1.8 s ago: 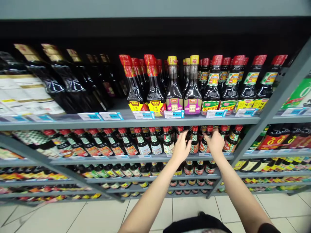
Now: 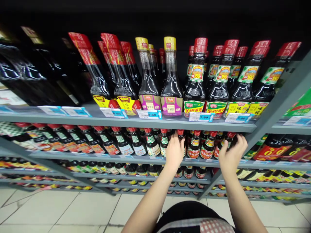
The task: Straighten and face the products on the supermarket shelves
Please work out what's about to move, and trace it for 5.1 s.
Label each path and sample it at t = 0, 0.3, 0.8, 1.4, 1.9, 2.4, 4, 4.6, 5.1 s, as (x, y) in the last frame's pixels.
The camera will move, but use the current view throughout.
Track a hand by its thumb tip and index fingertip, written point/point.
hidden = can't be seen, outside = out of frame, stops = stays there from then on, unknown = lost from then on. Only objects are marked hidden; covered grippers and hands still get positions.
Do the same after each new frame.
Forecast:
left hand: (183, 139)/(177, 132) (177, 142)/(175, 134) (178, 142)/(173, 133) (181, 144)/(177, 137) (181, 144)/(176, 136) (164, 136)/(161, 130) outside unknown
right hand: (226, 142)/(236, 135) (223, 134)/(232, 132) (220, 138)/(233, 132) (222, 144)/(235, 134) (206, 143)/(216, 136) (191, 143)/(200, 133) unknown

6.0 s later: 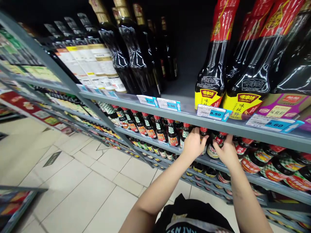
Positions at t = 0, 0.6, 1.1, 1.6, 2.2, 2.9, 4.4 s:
left hand: (207, 136)/(201, 130) (204, 139)/(201, 129) (187, 130)/(187, 123) (190, 133)/(186, 126) (180, 132)/(181, 127) (177, 127)/(170, 121) (163, 126)/(157, 118)
right hand: (213, 140)/(224, 130) (214, 142)/(227, 136) (214, 142)/(227, 139) (214, 142)/(227, 140) (213, 142)/(227, 141) (214, 142)/(231, 141) (232, 152)/(249, 148)

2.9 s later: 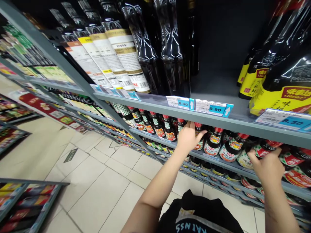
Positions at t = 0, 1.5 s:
left hand: (205, 131)/(196, 124) (187, 129)/(178, 121)
right hand: (250, 148)/(272, 148) (291, 168)/outside

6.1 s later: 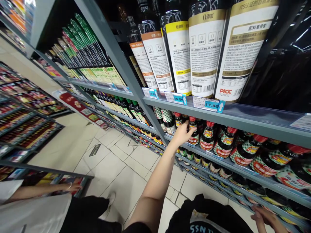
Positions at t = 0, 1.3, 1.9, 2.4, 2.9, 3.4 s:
left hand: (196, 127)/(194, 124) (181, 125)/(177, 116) (235, 187)/(244, 186) outside outside/(307, 207) (308, 209)/(304, 204)

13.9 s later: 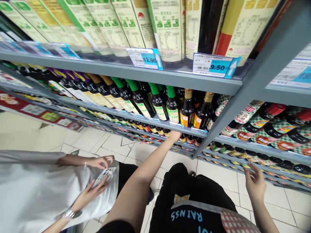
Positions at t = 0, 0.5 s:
left hand: (181, 132)/(183, 130) (172, 129)/(174, 127)
right hand: (246, 169)/(250, 165) (218, 159)/(219, 154)

